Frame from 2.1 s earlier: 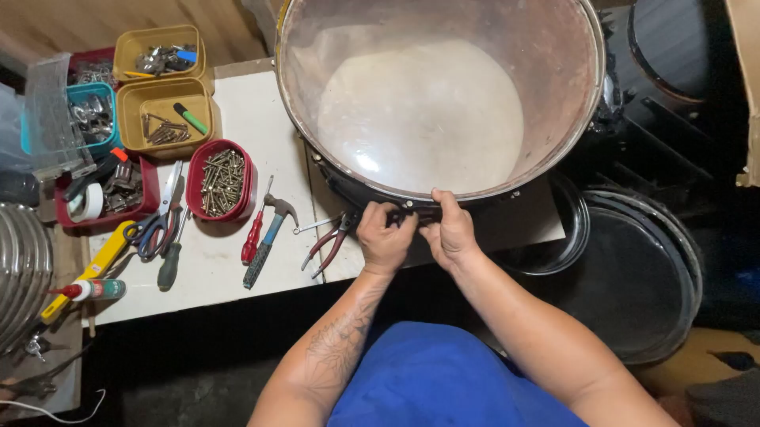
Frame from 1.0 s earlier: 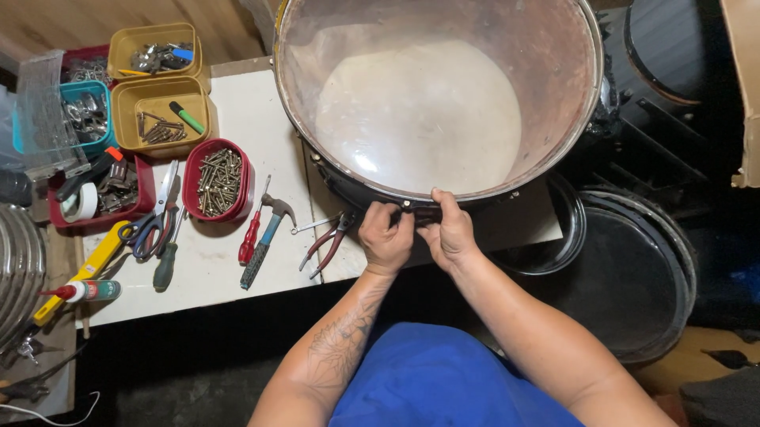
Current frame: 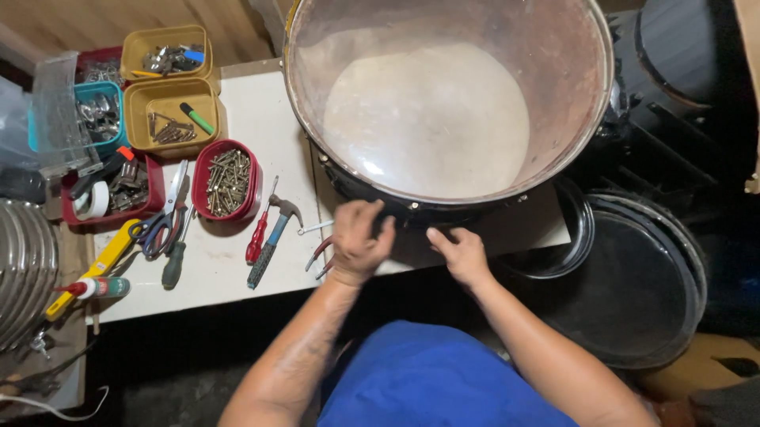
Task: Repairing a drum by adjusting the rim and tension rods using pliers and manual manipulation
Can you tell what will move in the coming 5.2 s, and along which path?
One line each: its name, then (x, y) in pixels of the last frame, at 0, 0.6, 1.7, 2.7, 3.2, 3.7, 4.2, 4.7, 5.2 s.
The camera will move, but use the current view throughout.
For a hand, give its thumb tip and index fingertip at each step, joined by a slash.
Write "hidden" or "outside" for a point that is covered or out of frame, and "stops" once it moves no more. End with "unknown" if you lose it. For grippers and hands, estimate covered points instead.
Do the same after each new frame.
red-handled pliers: (323, 254) (334, 236) (437, 252) (444, 249) (445, 245) (452, 233) (431, 231) (425, 223) (457, 232)
left hand: (390, 218)/(382, 205) (335, 264)/(321, 241) (440, 297)/(438, 285) (465, 291)/(466, 280) (477, 279)/(474, 269) (470, 253)/(467, 253) (472, 248)/(480, 233) (490, 247)/(483, 227) (409, 232)/(406, 229)
right hand: (427, 232)/(436, 242) (397, 254)/(400, 250) (459, 253)/(453, 238) (472, 291)/(457, 255) (471, 311)/(460, 251) (489, 260)/(477, 221) (491, 252)/(483, 212) (492, 263)/(489, 223) (494, 260)/(488, 228)

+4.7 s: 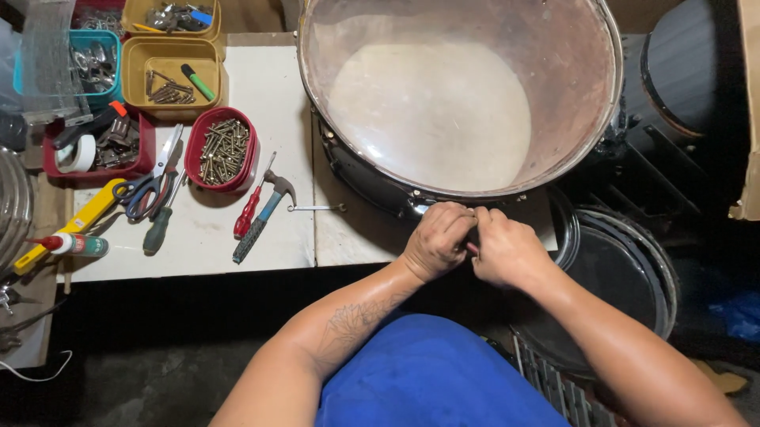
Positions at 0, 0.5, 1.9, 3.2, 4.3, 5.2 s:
red-handled pliers: (423, 209) (467, 234) (452, 262) (370, 205) stops
left hand: (483, 241)/(477, 220) (403, 219)/(401, 215) (416, 201)/(409, 201) stops
right hand: (480, 259)/(482, 221) (483, 256)/(481, 224) (462, 288)/(457, 249) (440, 179)/(436, 193) stops

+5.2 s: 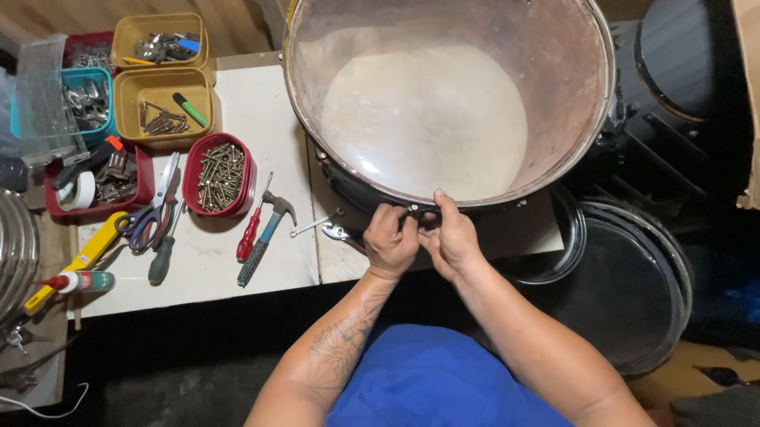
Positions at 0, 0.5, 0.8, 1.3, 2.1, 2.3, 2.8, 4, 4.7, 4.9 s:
large black drum with clear head: (448, 97) (445, 95) (446, 97) (452, 101) (449, 110) (445, 108) (435, 110) stops
left hand: (407, 214)/(408, 216) (368, 189)/(369, 218) (409, 188)/(395, 203) (406, 192)/(397, 212) (412, 190)/(397, 207) (412, 190)/(397, 207) (406, 190)/(397, 209) (410, 190)/(390, 208) (419, 193)/(392, 211) (418, 192)/(390, 209)
right hand: (437, 190)/(432, 208) (414, 224)/(424, 219) (409, 213)/(412, 210) (403, 211)/(408, 213) (410, 217)/(420, 218) (410, 213)/(414, 215) (419, 217)/(426, 216) (406, 210)/(415, 212) stops

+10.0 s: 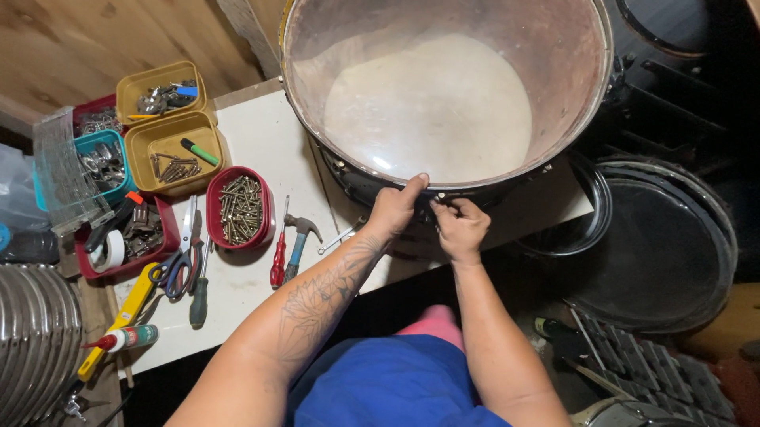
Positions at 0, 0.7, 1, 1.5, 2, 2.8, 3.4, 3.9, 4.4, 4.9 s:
large black drum with clear head: (445, 95) (442, 93) (443, 91) (435, 90) (422, 88) (442, 82) (430, 104) (423, 110) (423, 123) (423, 123)
metal tension rod: (441, 199) (441, 198) (441, 198) (455, 195) (495, 193) (505, 189) (527, 199) (531, 189) (543, 183) (545, 183)
left hand: (436, 178)/(414, 202) (434, 178)/(413, 204) (433, 178)/(412, 205) (434, 175)/(425, 201) (448, 175)/(452, 203) (315, 124)/(303, 129) (342, 151)/(313, 141) (340, 159)/(313, 159) (346, 265)/(339, 255) (339, 298)/(336, 277)
right hand: (436, 200)/(444, 201) (436, 200)/(443, 199) (437, 203)/(445, 203) (439, 219)/(453, 199) (491, 201)/(493, 199) (495, 194)/(509, 187) (520, 200)/(529, 194) (526, 194)/(530, 188) (539, 191)/(540, 182) (540, 189)/(544, 179)

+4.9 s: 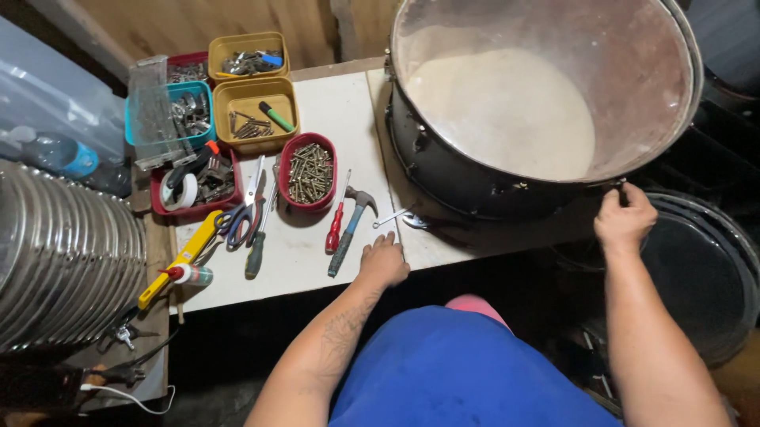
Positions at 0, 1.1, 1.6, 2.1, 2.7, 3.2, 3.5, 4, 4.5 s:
left hand: (404, 267)/(399, 249) (410, 268)/(402, 245) (420, 269)/(404, 246) (422, 271)/(405, 244) (422, 271)/(405, 244) (420, 271)/(405, 244) (420, 270)/(404, 246) (424, 185)/(403, 156) (422, 165)/(411, 148)

